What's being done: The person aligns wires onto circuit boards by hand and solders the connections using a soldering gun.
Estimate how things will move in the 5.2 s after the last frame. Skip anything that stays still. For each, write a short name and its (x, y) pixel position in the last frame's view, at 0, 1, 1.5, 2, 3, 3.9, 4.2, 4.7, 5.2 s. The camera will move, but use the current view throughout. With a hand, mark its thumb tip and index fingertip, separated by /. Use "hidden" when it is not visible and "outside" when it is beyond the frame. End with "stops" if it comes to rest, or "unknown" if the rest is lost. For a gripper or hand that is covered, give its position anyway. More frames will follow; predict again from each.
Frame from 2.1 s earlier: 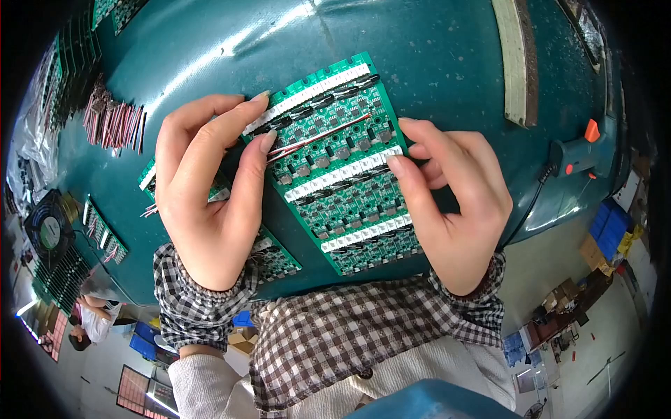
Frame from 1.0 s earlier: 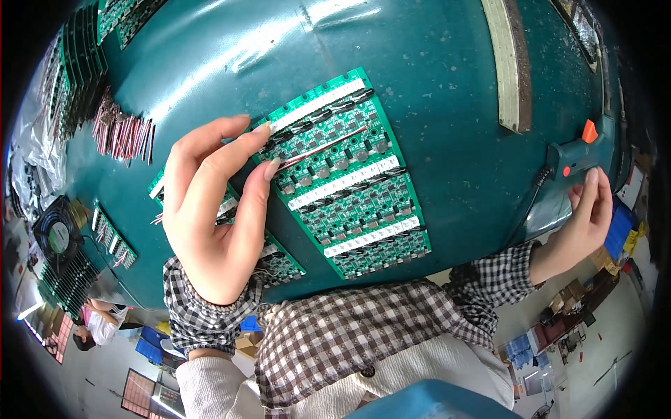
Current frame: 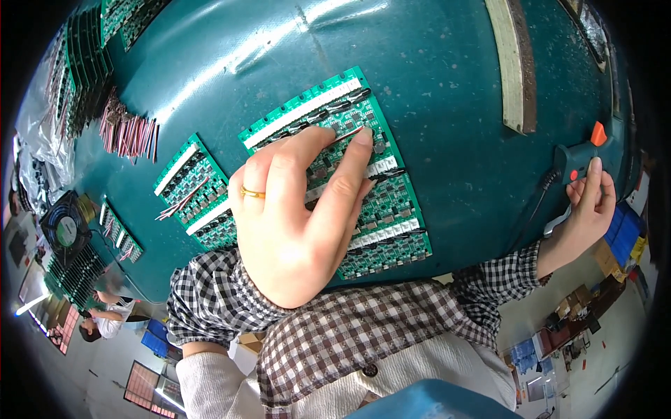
large green circuit board panel: (343, 177) (343, 177) (343, 177) (343, 177) (361, 280) (337, 336) (332, 341) (344, 320) (350, 181)
red, white and black wire lead: (338, 139) (332, 140) (333, 138) (329, 138) (290, 328) (285, 341) (286, 335) (305, 299) (329, 113)
left hand: (342, 187)/(365, 138) (334, 180)/(361, 138) (333, 185)/(360, 141) (318, 177)/(345, 131) (259, 309)/(235, 251) (261, 326)/(245, 272) (261, 319)/(250, 265) (267, 290)/(254, 222) (311, 117)/(309, 77)
right hand: (593, 159)/(599, 170) (592, 157)/(597, 167) (592, 156)/(595, 167) (589, 155)/(594, 162) (431, 315)/(417, 294) (420, 349)/(412, 324) (421, 340)/(417, 314) (455, 280)/(447, 252) (414, 147)/(414, 130)

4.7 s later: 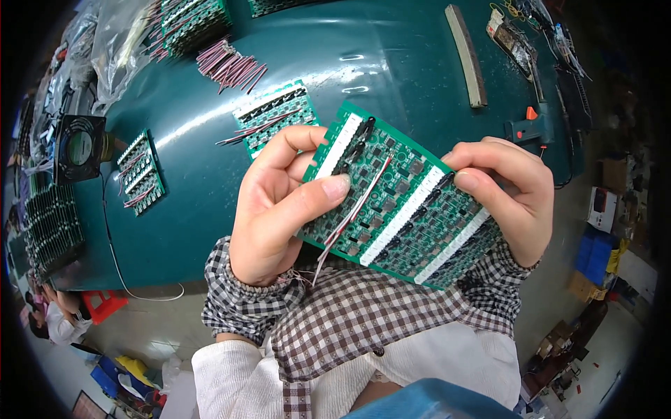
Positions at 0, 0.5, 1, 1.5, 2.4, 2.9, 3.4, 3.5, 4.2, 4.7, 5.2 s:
large green circuit board panel: (402, 201) (379, 156) (375, 165) stops
teal soldering gun with orange trigger: (538, 125) (538, 125) (538, 125) (564, 140) (556, 249) (553, 231) (593, 158) (594, 156) (580, 142) (577, 156) (598, 160)
red, white and black wire lead: (368, 193) (364, 118) (360, 132) (372, 130) (355, 131) stops
left hand: (337, 184)/(335, 138) (354, 117)/(356, 93) (349, 138)/(352, 126) (358, 134)/(356, 130) (486, 86)/(487, 84) (470, 88)/(470, 92) (343, 127)/(349, 115) (335, 127)/(340, 116) (311, 128)/(318, 114) (301, 130)/(304, 116) (302, 132)/(305, 117)
right hand: (464, 181)/(454, 164) (415, 152)/(414, 142) (540, 142)/(536, 158) (536, 138)/(531, 149) (510, 212)/(505, 197) (510, 212)/(504, 196) (571, 153)/(561, 150) (573, 153)/(564, 151) (560, 165)/(570, 144) (555, 171)/(564, 153) (574, 163)/(568, 158)

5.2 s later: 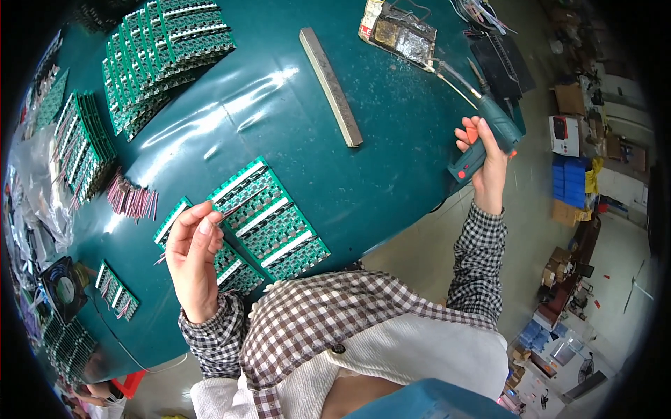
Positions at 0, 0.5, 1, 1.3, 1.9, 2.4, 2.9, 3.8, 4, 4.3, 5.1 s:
teal soldering gun with orange trigger: (496, 123) (468, 120) (462, 119) (495, 111) (517, 121) (485, 114) (430, 176) (479, 118) (476, 100) (504, 144) (415, 177)
red, white and black wire lead: (245, 199) (245, 199) (245, 199) (245, 199) (245, 199) (245, 199) (245, 199) (245, 199) (245, 199) (245, 199) (255, 187)
left hand: (205, 220)/(204, 203) (209, 223)/(207, 206) (208, 228)/(209, 209) (210, 229)/(211, 211) (209, 232)/(209, 214) (212, 244)/(210, 226) (234, 244)/(231, 226) (225, 238)/(220, 222) (225, 239)/(219, 223) (225, 235)/(219, 219) (244, 198)/(246, 192)
right hand: (480, 121)/(474, 115) (446, 127)/(453, 118) (442, 124)/(455, 119) (477, 107)/(472, 106) (494, 110)/(487, 102) (474, 125)/(469, 116) (439, 176)/(420, 187) (459, 113)/(463, 107) (456, 100)/(460, 93) (485, 136)/(477, 127) (421, 190)/(397, 190)

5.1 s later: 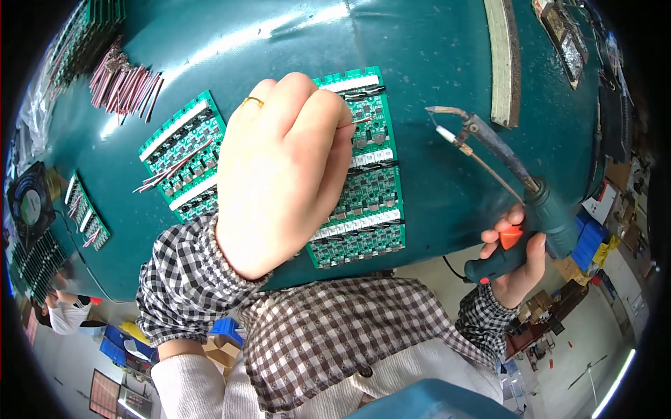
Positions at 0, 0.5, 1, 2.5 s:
teal soldering gun with orange trigger: (543, 213) (530, 201) (528, 209) (543, 193)
red, white and black wire lead: (355, 123) (367, 120) (371, 118) (357, 122)
left hand: (325, 131)/(337, 124) (334, 129)/(348, 120) (337, 126)/(348, 119) (356, 119)/(355, 115)
right hand: (544, 233)/(513, 212) (532, 218)/(497, 208) (527, 231)/(497, 210) (549, 210)/(513, 204)

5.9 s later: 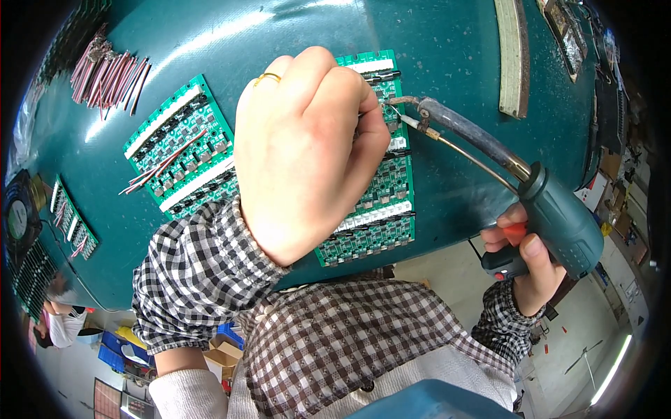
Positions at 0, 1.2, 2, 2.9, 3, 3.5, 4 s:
large green circuit board panel: (367, 168) (367, 168) (367, 168) (367, 168) (367, 168) (367, 168) (342, 170)
teal soldering gun with orange trigger: (550, 209) (554, 198) (554, 187) (560, 190) stops
red, white and black wire lead: (362, 114) (358, 117) (359, 124) (363, 129) (364, 128) (351, 133) (348, 126)
left hand: (358, 112)/(357, 108) (361, 113)/(359, 111) (344, 162)/(384, 122) (341, 168)/(391, 125) (341, 168)/(390, 125) (330, 169)/(388, 124) (332, 95)/(322, 49)
right hand: (531, 238)/(516, 200) (553, 216)/(525, 190) (557, 210)/(527, 185) (563, 216)/(531, 195) stops

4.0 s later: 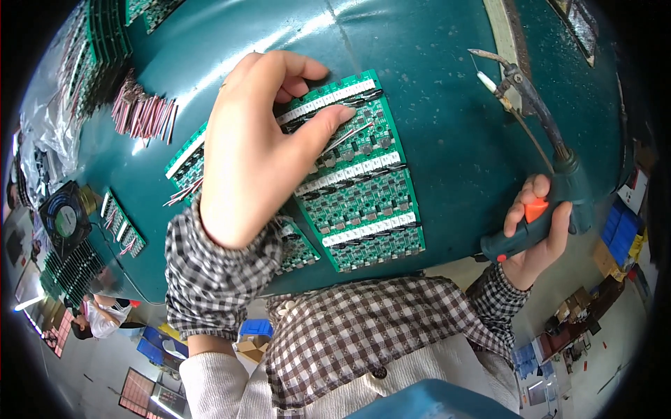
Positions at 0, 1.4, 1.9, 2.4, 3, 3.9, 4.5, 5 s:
large green circuit board panel: (349, 174) (360, 291) (361, 285) (367, 284) (375, 282) (384, 281) (392, 248) (404, 224)
teal soldering gun with orange trigger: (568, 181) hidden hidden (571, 140) (572, 143) (570, 141) (569, 152) (572, 170)
red, white and black wire lead: (344, 138) (310, 328) (311, 319) (311, 323) (312, 329) (319, 318) (335, 279) (353, 235)
left hand: (328, 114)/(314, 78) (248, 312)/(236, 242) (252, 301)/(241, 233) unknown

